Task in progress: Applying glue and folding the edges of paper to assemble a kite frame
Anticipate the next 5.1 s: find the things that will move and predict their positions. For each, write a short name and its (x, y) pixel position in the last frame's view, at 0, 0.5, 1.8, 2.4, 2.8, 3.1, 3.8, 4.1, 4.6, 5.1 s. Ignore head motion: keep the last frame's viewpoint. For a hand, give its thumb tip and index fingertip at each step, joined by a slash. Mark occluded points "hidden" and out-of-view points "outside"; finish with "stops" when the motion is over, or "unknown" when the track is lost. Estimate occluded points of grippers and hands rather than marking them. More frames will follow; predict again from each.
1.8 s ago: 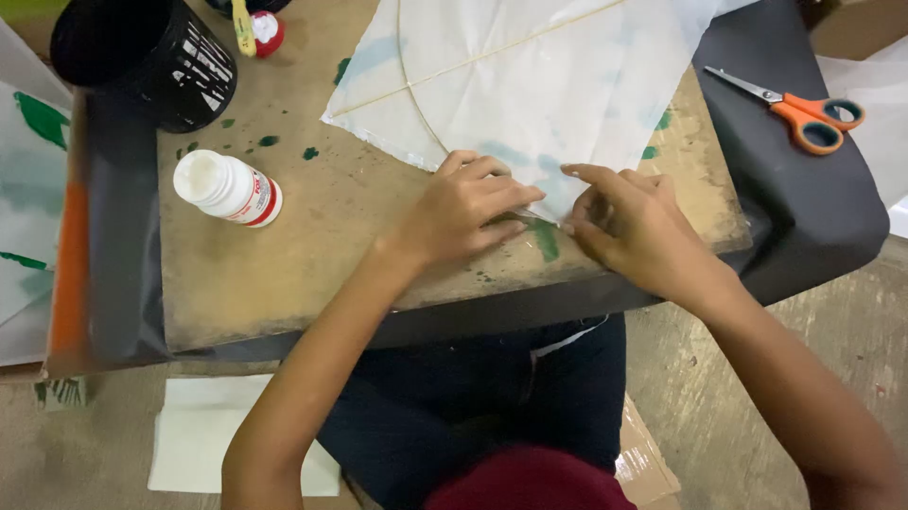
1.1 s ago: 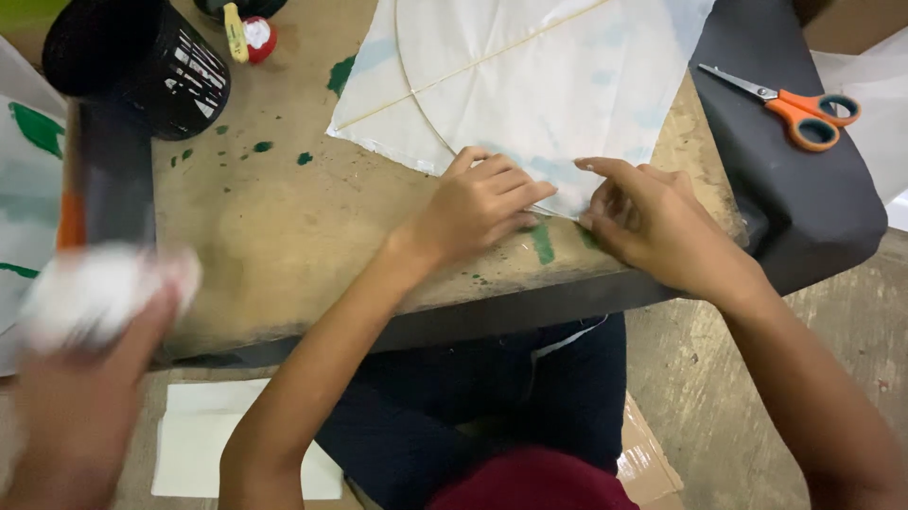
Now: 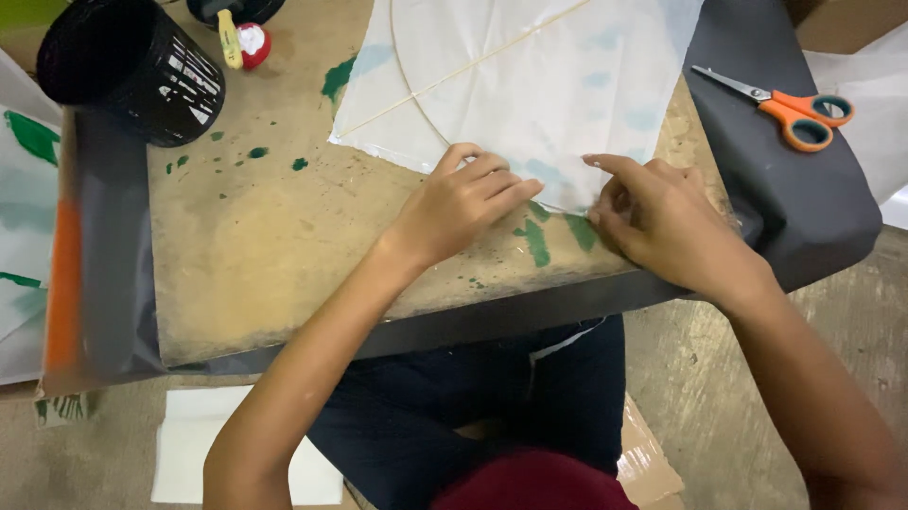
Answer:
white paper kite with bamboo frame: (518, 82) (517, 78) (516, 77) (515, 81) (515, 95) (512, 121) (514, 123) (517, 115) (517, 103) (523, 96)
left hand: (513, 182)/(534, 188) (514, 193)/(542, 166) (528, 188)/(547, 138) (527, 181)/(543, 134) (561, 207)/(576, 175) (557, 236)/(562, 221) (537, 218)/(529, 198) (544, 219)/(556, 189) (550, 223)/(554, 197) (527, 203)/(531, 193)
right hand: (594, 216)/(582, 169) (559, 215)/(554, 160) (603, 192)/(588, 153) (606, 234)/(594, 181) (606, 239)/(599, 175) (608, 238)/(600, 181) (633, 260)/(609, 189) (645, 245)/(634, 171) (631, 239)/(627, 161) (592, 224)/(588, 158)

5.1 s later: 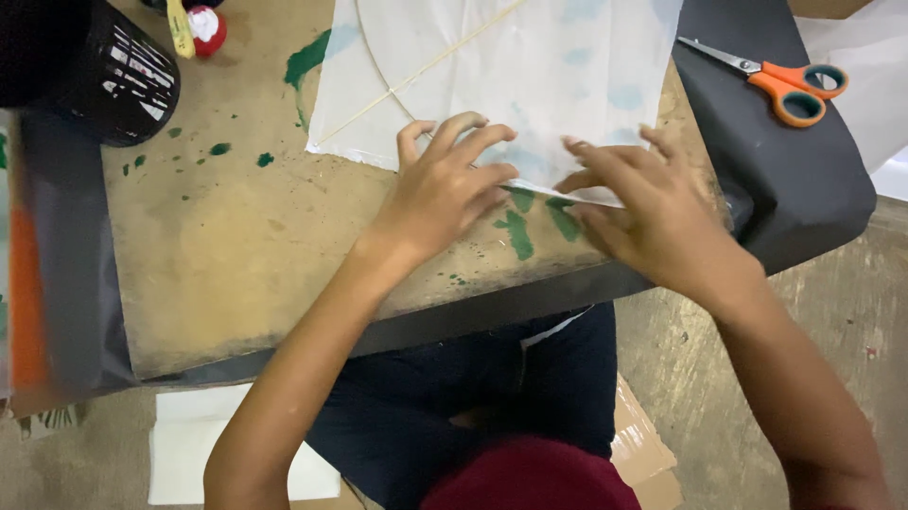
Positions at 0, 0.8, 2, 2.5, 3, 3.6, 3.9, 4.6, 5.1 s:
white paper kite with bamboo frame: (497, 78) (499, 66) (500, 57) (497, 50) (496, 38) stops
left hand: (507, 193)/(510, 182) (520, 192)/(520, 192) (490, 187)/(496, 165) (491, 162)/(491, 164) (492, 177)/(485, 167) (482, 184)/(480, 165) (457, 165)/(466, 162) (421, 170)/(434, 163) (435, 163)/(432, 162)
right hand: (575, 213)/(567, 144) (556, 208)/(544, 146) (599, 177)/(571, 125) (537, 177)/(519, 123) (530, 167)/(518, 111) (544, 154)/(532, 106) (546, 145)/(531, 103) (488, 169)/(460, 132) (483, 172)/(461, 136)

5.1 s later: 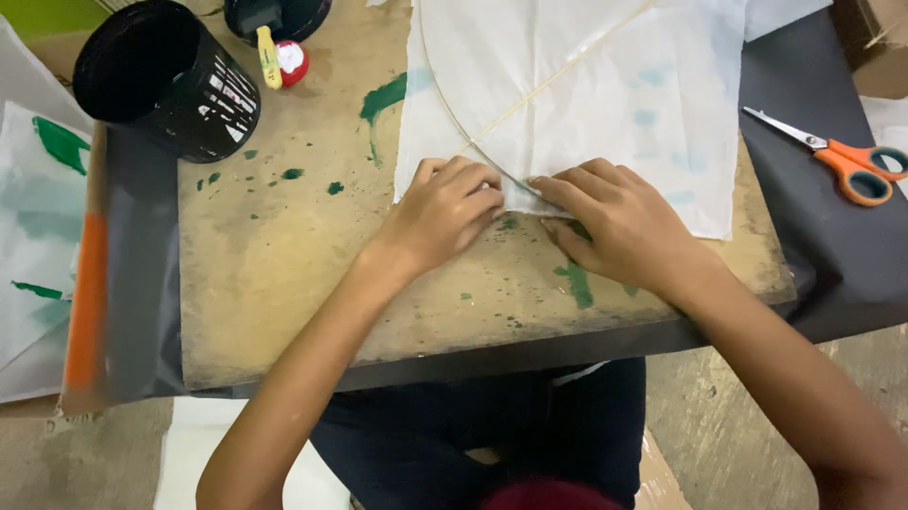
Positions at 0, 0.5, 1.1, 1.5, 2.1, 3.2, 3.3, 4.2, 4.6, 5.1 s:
left hand: (500, 206)/(497, 205) (491, 207)/(490, 200) (480, 208)/(478, 194) (474, 230)/(469, 208) (441, 193)/(453, 206) (445, 197)/(460, 181) (445, 195)/(459, 178) (476, 202)/(474, 160) (449, 195)/(452, 143) (486, 206)/(488, 159)
right hand: (549, 220)/(533, 185) (543, 215)/(536, 175) (559, 195)/(548, 160) (584, 216)/(560, 165) (550, 220)/(525, 174) (516, 208)/(495, 172) (514, 205)/(494, 171) (529, 190)/(507, 151) (534, 206)/(523, 139) (543, 214)/(533, 144)

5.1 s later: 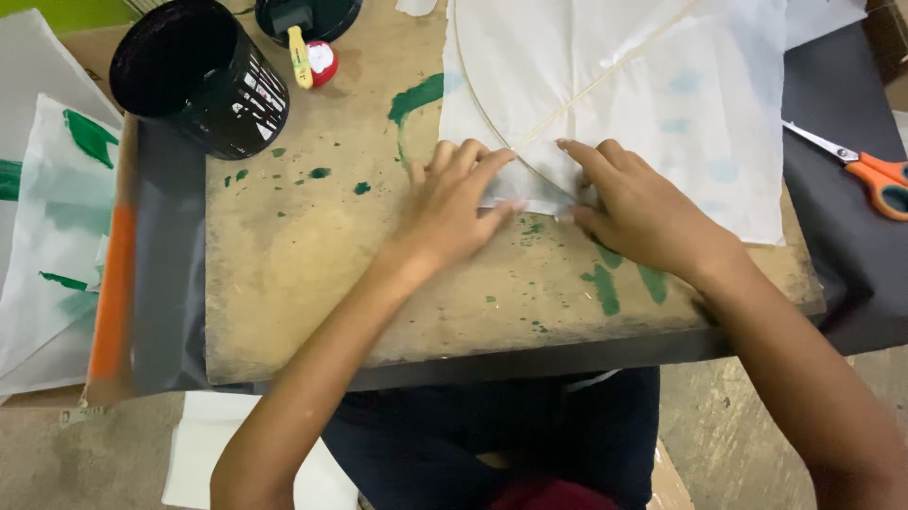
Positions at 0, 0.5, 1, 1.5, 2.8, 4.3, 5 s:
white paper kite with bamboo frame: (614, 102) (623, 103) (612, 106) (582, 109) (588, 109) (602, 142) (613, 151)
left hand: (514, 208)/(517, 162) (488, 189)/(479, 120) (462, 212)/(476, 175) (459, 251)/(464, 221) (468, 247)/(456, 187) (473, 250)/(450, 167) (480, 237)/(450, 160)
right hand: (571, 218)/(563, 148) (573, 227)/(568, 152) (547, 233)/(526, 177) (594, 231)/(546, 191) (483, 244)/(473, 170) (516, 235)/(477, 179) (562, 218)/(551, 130)

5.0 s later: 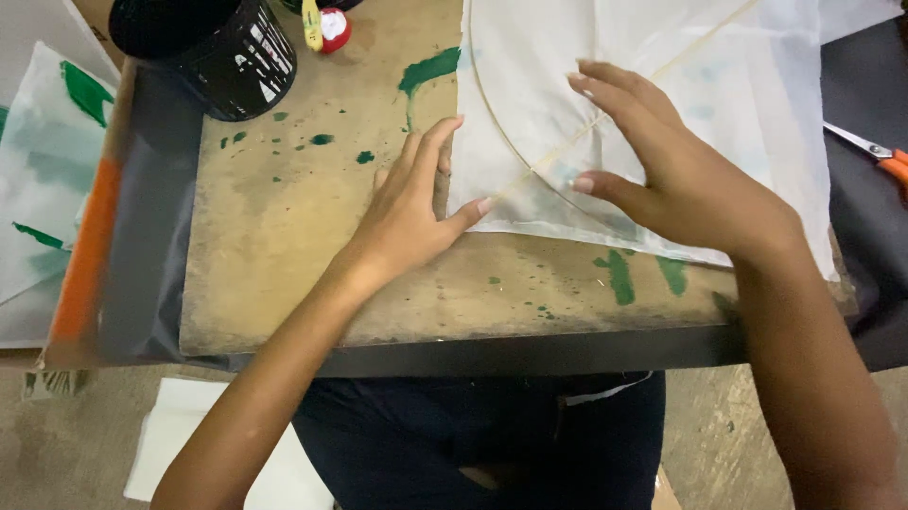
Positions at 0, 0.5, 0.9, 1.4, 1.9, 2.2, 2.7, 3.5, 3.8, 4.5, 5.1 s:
white paper kite with bamboo frame: (641, 111) (658, 117) (659, 125) (668, 132) (667, 133) (663, 132) (648, 139) (634, 135) (624, 136) (633, 128) (610, 120)
left hand: (488, 206)/(461, 121) (620, 225)/(617, 153) (614, 234)/(624, 139) (653, 233)/(672, 139) (652, 243)/(678, 141) (624, 242)/(634, 150) (650, 256)/(651, 158) (654, 255)/(655, 152) (643, 246)/(646, 151) (556, 210)/(551, 157) (533, 241)/(529, 170)
right hand: (580, 184)/(576, 80) (650, 243)/(662, 143) (649, 247)/(681, 151) (700, 247)/(717, 165) (696, 248)/(712, 163) (676, 263)/(695, 167) (718, 266)/(720, 181) (706, 267)/(701, 194) (689, 274)/(686, 194) (667, 230)/(695, 141) (617, 251)/(618, 170)

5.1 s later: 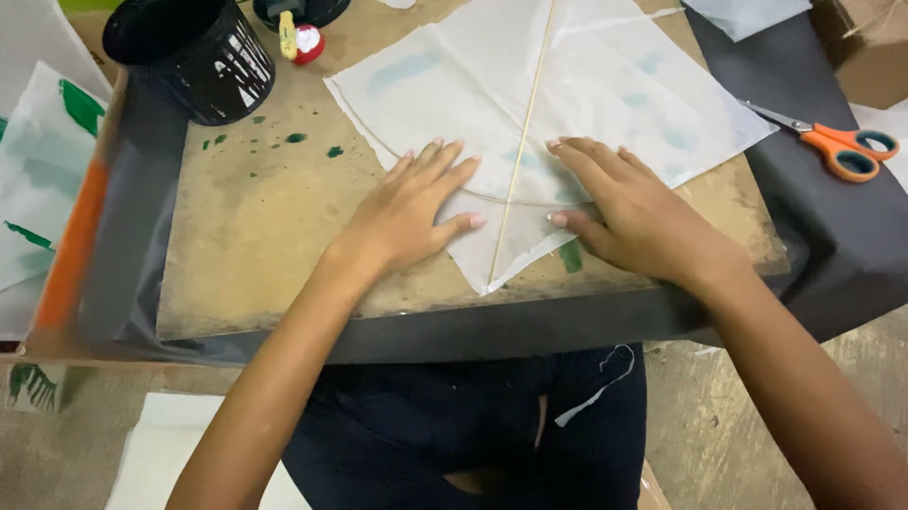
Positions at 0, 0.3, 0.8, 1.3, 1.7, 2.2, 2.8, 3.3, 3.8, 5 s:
white paper kite with bamboo frame: (539, 102) (502, 91) (498, 95) (486, 89) (485, 97) (471, 104) (506, 143) (480, 196) (506, 227) (476, 258)
left hand: (482, 218)/(478, 156) (484, 230)/(492, 173) (480, 213)/(487, 172) (488, 191)/(482, 155) (492, 230)/(493, 171) (507, 239)/(498, 172) (529, 240)/(544, 181) (526, 308)/(537, 234) (495, 243)/(496, 173) (519, 88)/(519, 55)
right hand: (554, 218)/(550, 146) (607, 153)/(594, 98) (560, 218)/(522, 178) (567, 247)/(545, 177) (597, 214)/(588, 155) (638, 174)/(624, 117) (613, 200)/(634, 127) (574, 167)/(573, 106) (595, 174)/(569, 114) (555, 80)/(537, 68)

